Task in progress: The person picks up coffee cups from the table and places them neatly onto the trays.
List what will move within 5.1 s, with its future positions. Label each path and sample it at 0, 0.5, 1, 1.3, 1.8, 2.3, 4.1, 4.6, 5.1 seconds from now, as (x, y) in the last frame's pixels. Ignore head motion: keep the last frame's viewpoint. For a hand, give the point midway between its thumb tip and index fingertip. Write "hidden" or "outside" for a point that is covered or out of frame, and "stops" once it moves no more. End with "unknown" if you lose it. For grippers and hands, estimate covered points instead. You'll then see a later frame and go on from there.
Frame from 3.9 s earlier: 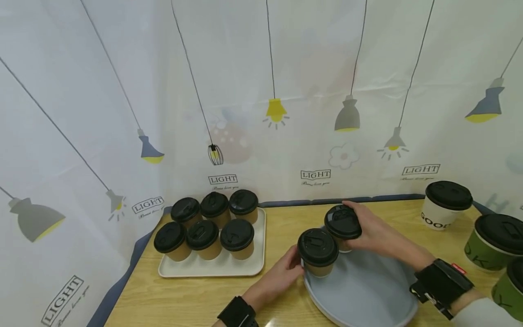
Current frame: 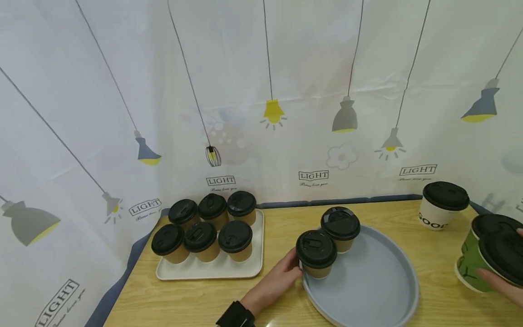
small green cup with black lid: hidden (424, 231) (392, 227) (385, 232) (380, 235) (379, 235) (347, 224) stops
large green cup with black lid: (489, 231) (489, 231) (489, 231) (489, 231) (489, 231) (489, 231) (489, 231) (491, 237) (492, 241)

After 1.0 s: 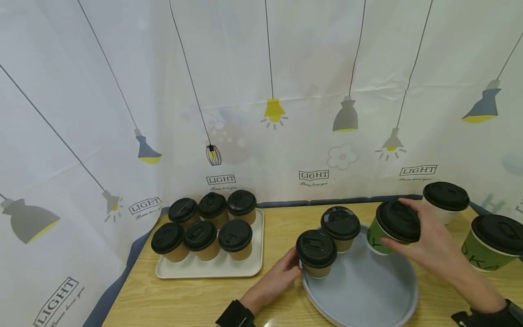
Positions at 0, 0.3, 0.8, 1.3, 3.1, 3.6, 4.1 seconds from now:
small green cup with black lid: (392, 227) (385, 232) (380, 235) (379, 235) (347, 224) stops
right hand: (386, 216) (378, 221) (373, 225) (370, 225) unknown

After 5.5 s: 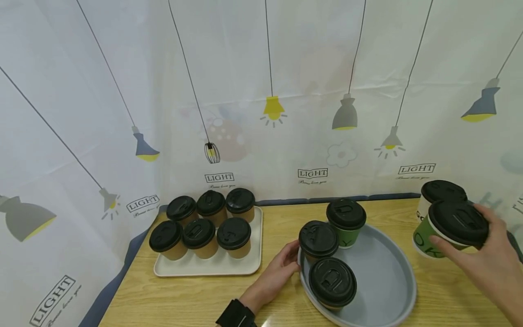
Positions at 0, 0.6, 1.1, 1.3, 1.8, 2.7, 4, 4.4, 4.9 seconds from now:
brown paper cup with black lid: (318, 242) (318, 242) (318, 242) (318, 242) (318, 242) (317, 247) (321, 266) (327, 275) (327, 275)
small green cup with black lid: (346, 223) (346, 223) (346, 223) (346, 223) (346, 223) (340, 222) (324, 227) (318, 231) (318, 231)
large green cup with black lid: (449, 229) (392, 237) (388, 239) (388, 239) (388, 239) (383, 235) (362, 224) (353, 222) (353, 222)
right hand: (449, 216) (389, 226) (383, 227) (384, 227) (403, 221) (425, 223) (437, 222) (451, 203) (438, 193)

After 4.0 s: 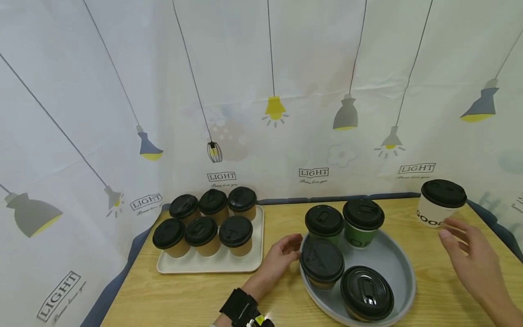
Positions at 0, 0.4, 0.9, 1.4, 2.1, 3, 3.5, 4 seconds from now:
white cup with black lid: (440, 203) (440, 203) (438, 202) (438, 203) (447, 213) (395, 244) (393, 247) (393, 247)
left hand: (299, 239) (303, 243) (302, 244) (302, 244) (303, 243) (303, 244) (302, 244) (301, 260)
right hand: (436, 220) (450, 202) (438, 192) (439, 194) (446, 202) (393, 233) (398, 239) (404, 265)

